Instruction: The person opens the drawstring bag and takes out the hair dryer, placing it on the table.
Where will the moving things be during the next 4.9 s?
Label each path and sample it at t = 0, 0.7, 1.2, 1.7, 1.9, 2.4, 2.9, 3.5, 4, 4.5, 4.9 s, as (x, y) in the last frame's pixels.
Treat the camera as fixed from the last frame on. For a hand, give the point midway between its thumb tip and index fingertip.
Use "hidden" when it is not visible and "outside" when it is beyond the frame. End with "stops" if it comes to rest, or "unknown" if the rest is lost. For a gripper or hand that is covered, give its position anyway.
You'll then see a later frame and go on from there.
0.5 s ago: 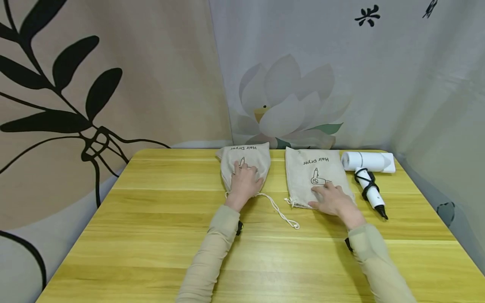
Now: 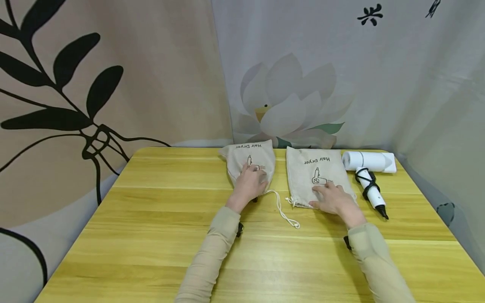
beige drawstring hair dryer bag: (250, 162) (260, 164) stops
left hand: (262, 178) (267, 185) (255, 184) (249, 188) (247, 188) (247, 188) (246, 187) (245, 187) (243, 186) (239, 186) (238, 186)
right hand: (306, 194) (277, 183) (265, 188) (260, 189) (260, 188) (260, 188) (262, 187) (264, 188) (266, 188) (269, 187) (271, 187)

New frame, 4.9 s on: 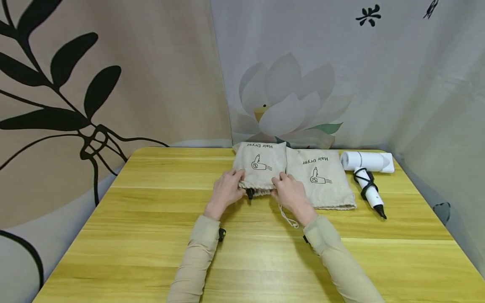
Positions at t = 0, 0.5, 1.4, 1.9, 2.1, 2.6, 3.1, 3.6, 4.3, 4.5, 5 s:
left hand: (237, 186) (234, 186) (236, 184) (234, 185) (233, 185) (232, 186) (231, 186) (230, 187) (234, 184) (234, 183) (247, 182)
right hand: (270, 187) (274, 187) (277, 184) (279, 183) (280, 183) (285, 183) (288, 185) (288, 186) (260, 182) (259, 177) (259, 170)

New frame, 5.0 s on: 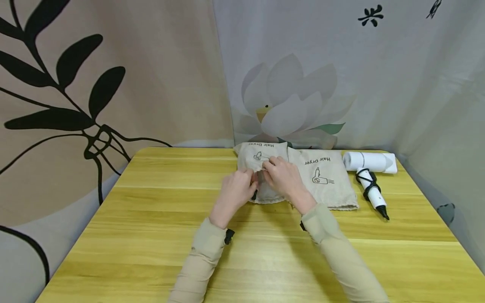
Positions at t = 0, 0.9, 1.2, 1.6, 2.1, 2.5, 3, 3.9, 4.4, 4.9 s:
beige drawstring hair dryer bag: (260, 160) (257, 164) (258, 165) (257, 169) (255, 173) (256, 179) (258, 181) (261, 184) stops
left hand: (249, 182) (244, 182) (241, 181) (237, 183) (231, 182) (230, 185) (232, 186) (221, 191) (221, 190) (223, 188)
right hand: (260, 170) (257, 177) (261, 180) (273, 179) (289, 169) (292, 170) (295, 176) (302, 175) (302, 175) (294, 173)

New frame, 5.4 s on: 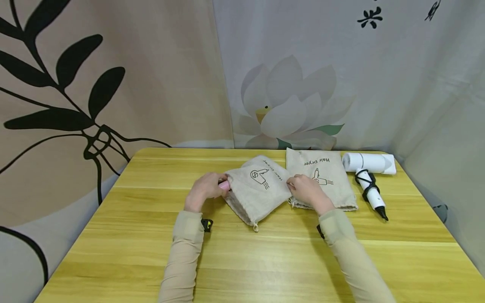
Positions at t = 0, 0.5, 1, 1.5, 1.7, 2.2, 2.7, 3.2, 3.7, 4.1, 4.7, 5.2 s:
left hand: (222, 185) (224, 186) (223, 186) (221, 189) (219, 189) (216, 189) (214, 189) (215, 184) (217, 184) (217, 186) (210, 191) (206, 193)
right hand: (282, 185) (282, 186) (282, 186) (282, 187) (282, 187) (282, 187) (282, 186) (279, 178) (269, 177) stops

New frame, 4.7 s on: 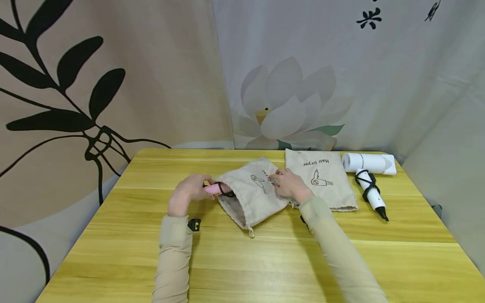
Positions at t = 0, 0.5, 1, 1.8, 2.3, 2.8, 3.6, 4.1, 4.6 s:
beige drawstring hair dryer bag: (253, 189) (252, 189) (252, 190) (252, 189) (252, 189) (251, 183) (254, 175) stops
pink hair dryer: (218, 189) (218, 190) (218, 191) (218, 191) (218, 192) (220, 188) (228, 186) (232, 189) (238, 193)
left hand: (210, 191) (206, 194) (201, 195) (200, 195) (201, 195) (204, 193) (212, 191) (209, 191) (207, 193)

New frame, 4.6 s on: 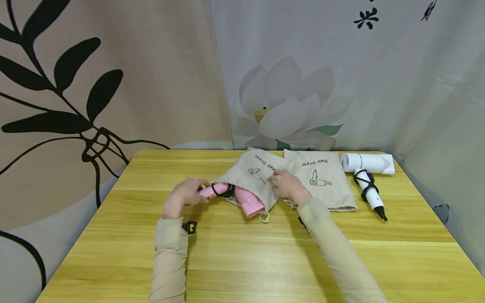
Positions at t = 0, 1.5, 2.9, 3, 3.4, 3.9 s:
pink hair dryer: (236, 194) (238, 202) (233, 175) (230, 172) (207, 160) (199, 163)
left hand: (205, 194) (204, 199) (198, 184) (196, 182) (185, 178) (180, 182)

